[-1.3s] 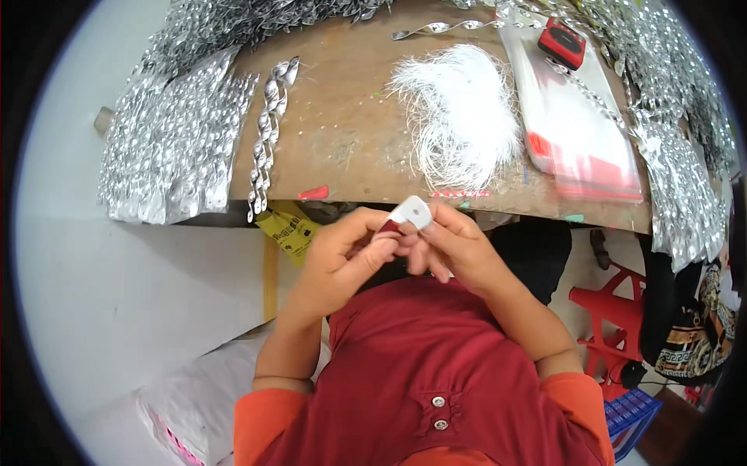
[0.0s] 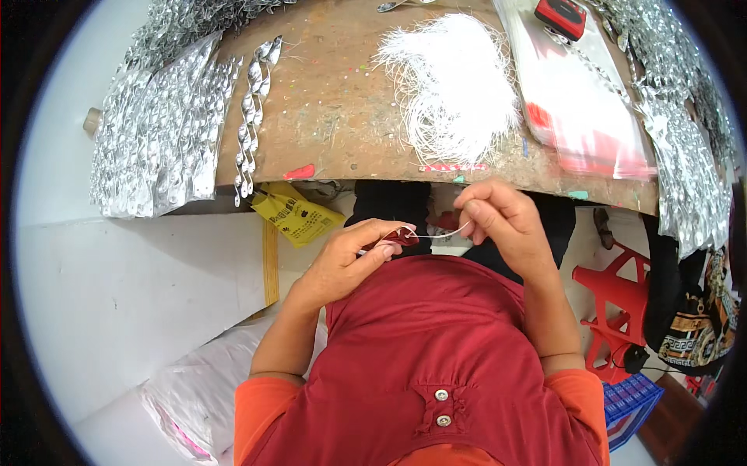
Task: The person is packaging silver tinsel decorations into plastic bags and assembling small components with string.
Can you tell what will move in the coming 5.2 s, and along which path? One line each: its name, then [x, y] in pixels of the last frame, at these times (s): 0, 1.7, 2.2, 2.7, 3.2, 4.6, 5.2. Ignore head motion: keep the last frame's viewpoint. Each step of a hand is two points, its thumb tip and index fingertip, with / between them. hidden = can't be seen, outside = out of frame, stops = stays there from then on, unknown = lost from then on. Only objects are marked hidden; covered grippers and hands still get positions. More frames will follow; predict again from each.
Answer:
silver twisted spiral strip: [391, 239] [364, 234] [357, 231] [376, 225] [375, 228] [381, 225] [372, 223]
thin white string: [444, 234] [460, 208] [453, 212] [472, 201] [471, 211] [480, 215] [478, 212]
left hand: [394, 250]/[406, 231] [440, 190]/[453, 190] [430, 186]/[445, 184] [455, 208]/[463, 208] [453, 209]/[458, 208] [466, 217]/[468, 215] [454, 224]/[461, 209]
right hand: [470, 206]/[458, 202] [478, 199]/[479, 150] [471, 218]/[472, 157] [466, 211]/[472, 155] [483, 219]/[489, 163] [480, 223]/[480, 201] [499, 205]/[504, 201]

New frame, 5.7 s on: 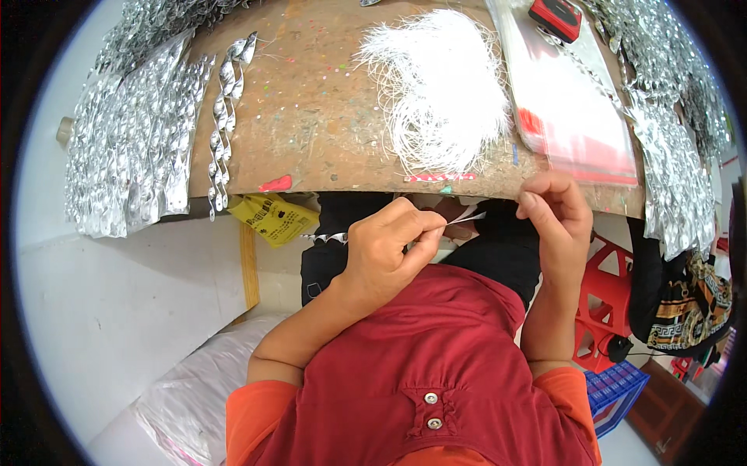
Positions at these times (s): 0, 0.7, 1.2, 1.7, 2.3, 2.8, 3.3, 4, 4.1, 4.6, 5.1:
thin white string: [465, 217] [453, 210] [454, 218] [453, 220] [449, 224] [450, 225] [448, 223] [451, 231] [454, 234] [450, 229] [461, 224]
right hand: [520, 202]/[526, 195] [463, 221]/[465, 216] [461, 223]/[464, 219] [462, 230]/[464, 222] [457, 216]/[456, 213] [460, 223]/[460, 215] [456, 220]/[457, 218] [461, 228]/[459, 221] [461, 224]/[458, 216] [458, 230]/[460, 224] [483, 223]/[484, 220]

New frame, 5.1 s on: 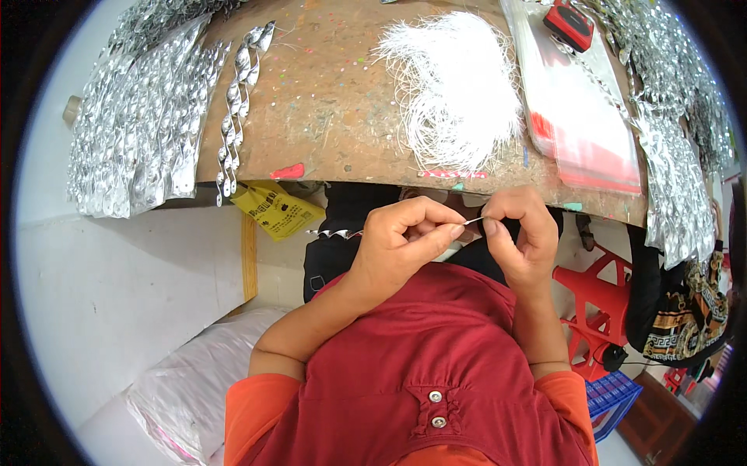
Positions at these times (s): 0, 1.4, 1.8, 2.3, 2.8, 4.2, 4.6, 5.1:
silver twisted spiral strip: [361, 233] [339, 228] [244, 98] [248, 108] [249, 112] [245, 124] stops
silver twisted spiral strip: hidden outside outside outside outside [349, 195] [347, 207] [367, 204]
small bunch of silver spiral strips: [235, 105] [235, 105] [230, 103] [236, 114] [238, 115] [228, 124] stops
left hand: [455, 232]/[457, 226] [395, 208]/[395, 196] [270, 58]/[260, 46] [259, 121]/[255, 102] [252, 145]/[251, 131] [357, 195]/[366, 191] [361, 207]/[370, 203] [380, 205]/[391, 204]
right hand: [493, 221]/[495, 217] [571, 174]/[567, 168] [530, 181]/[529, 176] [470, 43]/[471, 38] [466, 11]/[463, 3] [466, 158]/[460, 152] [414, 134]/[416, 130] [428, 133]/[429, 135]

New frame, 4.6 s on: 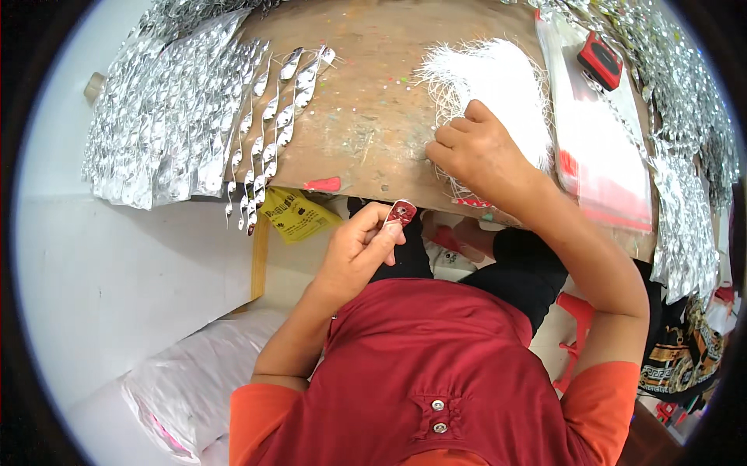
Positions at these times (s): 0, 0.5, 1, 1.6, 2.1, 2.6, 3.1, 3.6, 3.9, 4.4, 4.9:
silver twisted spiral strip: [388, 227] [408, 227] [462, 234] [460, 235] [461, 236] [462, 236] [468, 241] [456, 262] [448, 267] [452, 265] [440, 273]
thin white string: hidden [452, 169] [482, 224] [473, 228] [474, 228] [474, 228] [476, 227] [477, 237] [475, 241] [478, 250] [474, 250]
left hand: [396, 227]/[404, 224] [415, 227]/[424, 227] [459, 237]/[466, 228] [456, 239]/[462, 225] [456, 240]/[462, 225] [454, 242]/[460, 227] [461, 246]/[466, 229] [468, 248]/[476, 231] [466, 236]/[475, 232] [466, 247]/[470, 243] [456, 234]/[461, 236]
right hand: [452, 161]/[455, 158] [469, 163]/[470, 166] [495, 235]/[496, 233] [482, 247]/[484, 247] unknown

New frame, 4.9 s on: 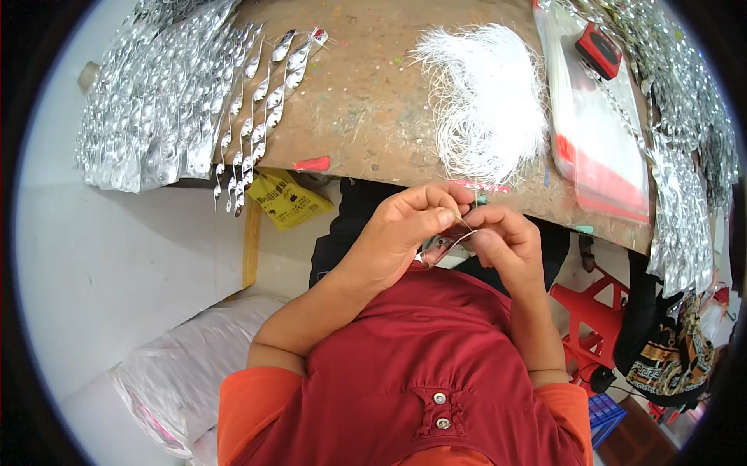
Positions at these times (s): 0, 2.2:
silver twisted spiral strip: [430, 253] [363, 247]
left hand: [447, 215]/[452, 217] [434, 257]/[445, 232]

